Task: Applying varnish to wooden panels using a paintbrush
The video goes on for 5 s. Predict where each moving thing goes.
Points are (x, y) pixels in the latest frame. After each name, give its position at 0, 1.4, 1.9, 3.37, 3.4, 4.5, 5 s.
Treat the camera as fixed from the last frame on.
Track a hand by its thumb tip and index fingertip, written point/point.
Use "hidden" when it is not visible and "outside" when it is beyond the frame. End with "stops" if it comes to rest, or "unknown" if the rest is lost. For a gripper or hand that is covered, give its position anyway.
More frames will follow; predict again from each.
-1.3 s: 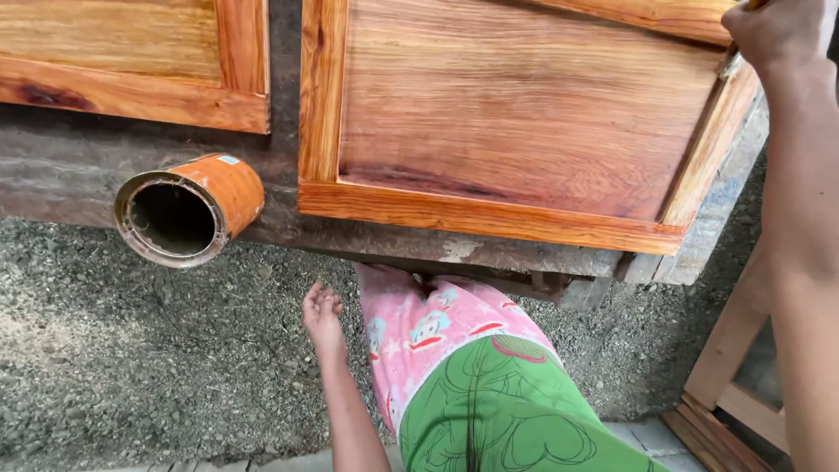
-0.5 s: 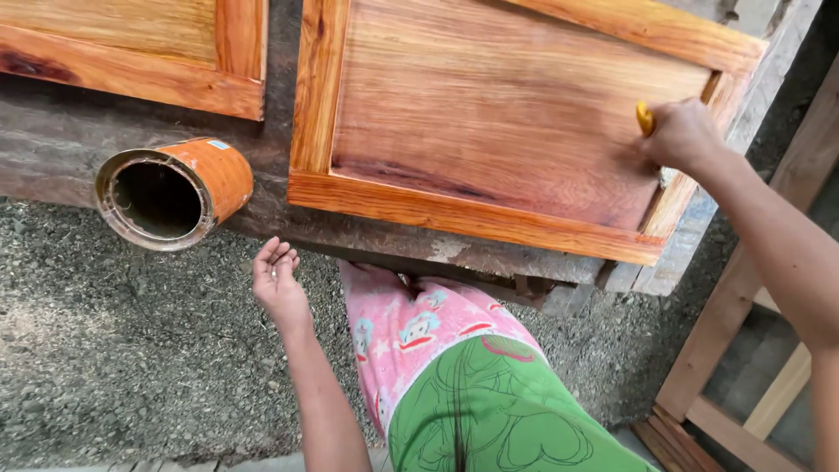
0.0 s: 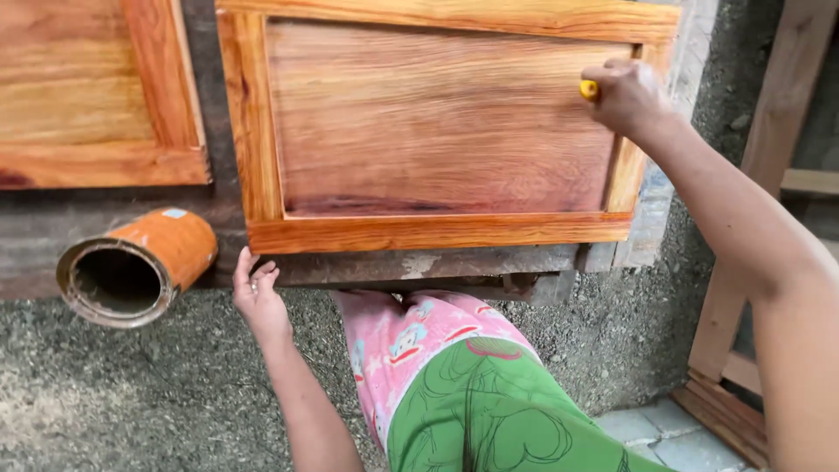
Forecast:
yellow-handled paintbrush: (606, 89) (595, 202) (656, 186) (428, 145) (402, 149) (328, 163) (566, 176)
right hand: (597, 90)/(598, 96) (580, 195)/(580, 199) (632, 166)/(648, 178) (408, 128)/(429, 136) (382, 135)/(402, 144) (311, 155)/(338, 163) (541, 173)/(560, 183)

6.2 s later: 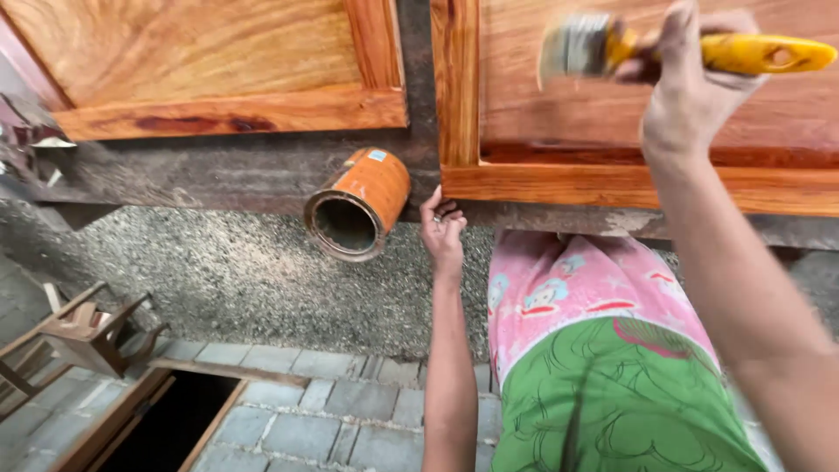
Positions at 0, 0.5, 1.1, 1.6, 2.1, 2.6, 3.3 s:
yellow-handled paintbrush: (682, 52) (616, 58) (546, 65) (548, 138) (533, 146) (521, 127) (547, 112)

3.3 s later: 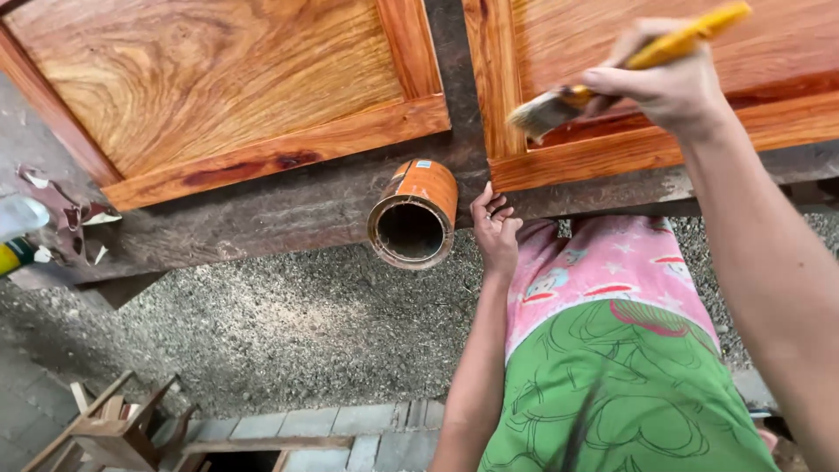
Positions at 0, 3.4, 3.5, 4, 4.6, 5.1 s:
yellow-handled paintbrush: (623, 68) hidden outside outside outside outside
left hand: (515, 219)/(490, 185) (506, 227)/(476, 201) (502, 229)/(481, 202) (498, 225)/(480, 199) (499, 222)/(482, 201) (487, 222)/(471, 198)
right hand: (582, 79)/(610, 73) outside outside outside outside outside

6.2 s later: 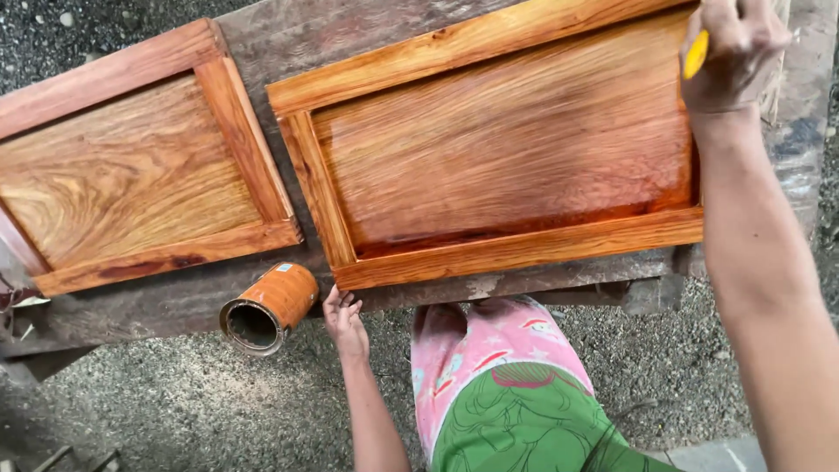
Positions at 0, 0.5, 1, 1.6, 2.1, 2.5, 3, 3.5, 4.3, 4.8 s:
yellow-handled paintbrush: (701, 46) (676, 64) (661, 74) (229, 361) (246, 323) (239, 336) (252, 344) (258, 385) (283, 343) (279, 384)
open orange varnish can: (269, 308) (269, 308) (276, 306) (260, 319) (258, 323) (257, 323) (248, 337) (246, 348) (270, 331) (269, 334)
left hand: (354, 308)/(336, 290) (332, 331)/(316, 324) (314, 308)/(256, 335) (297, 324)/(225, 329) (298, 330)/(220, 331) (296, 328)/(217, 334) (284, 336)/(201, 347) (281, 344)/(197, 361) (311, 336)/(236, 337) (311, 338)/(234, 340)

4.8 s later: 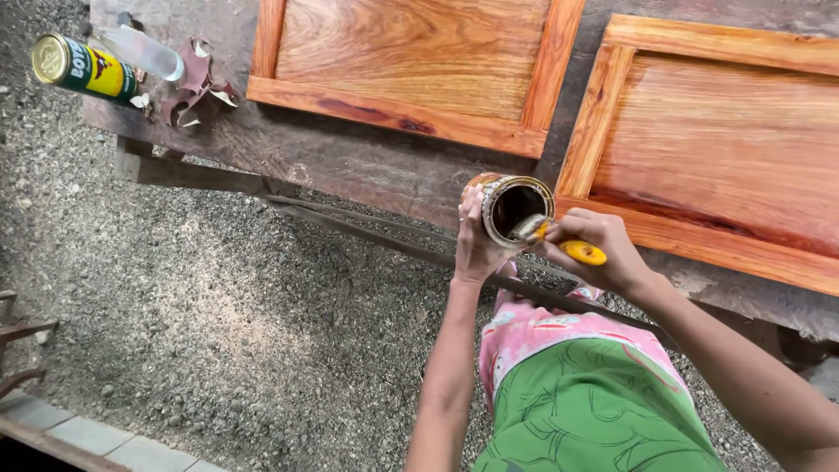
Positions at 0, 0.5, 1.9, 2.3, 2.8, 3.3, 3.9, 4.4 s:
yellow-handled paintbrush: (556, 239) (590, 245) (602, 223) (574, 242) (599, 252) (605, 221) (695, 243) (689, 194)
open orange varnish can: (509, 208) (510, 209) (518, 211) (514, 208) (520, 211) (517, 210) (483, 203) (476, 198)
left hand: (533, 238)/(482, 194) (529, 237)/(485, 192) (536, 239)/(501, 196) (533, 234)/(493, 192) (536, 236)/(502, 196) (541, 237)/(498, 193) (510, 228)/(451, 192) (488, 257)/(450, 244)
right hand: (545, 247)/(552, 245) (569, 254)/(582, 252) (598, 213)/(593, 203) (560, 247)/(573, 250) (586, 257)/(605, 264) (598, 195)/(599, 197) (689, 213)/(689, 219) (683, 184)/(687, 187)

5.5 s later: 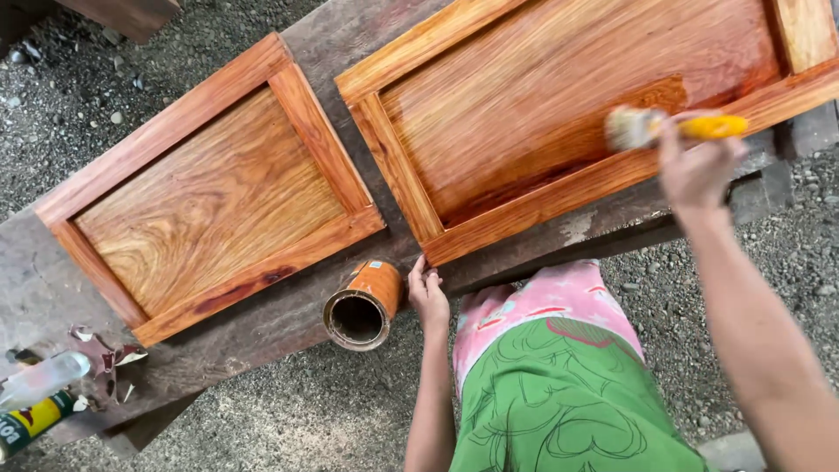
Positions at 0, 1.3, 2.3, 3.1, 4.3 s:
yellow-handled paintbrush: (675, 127) (526, 148) (438, 175) (425, 157) (436, 100)
right hand: (662, 119)/(668, 123) (523, 150)/(521, 143) (437, 173)/(437, 173) (424, 163)/(417, 153) (425, 110)/(441, 108)

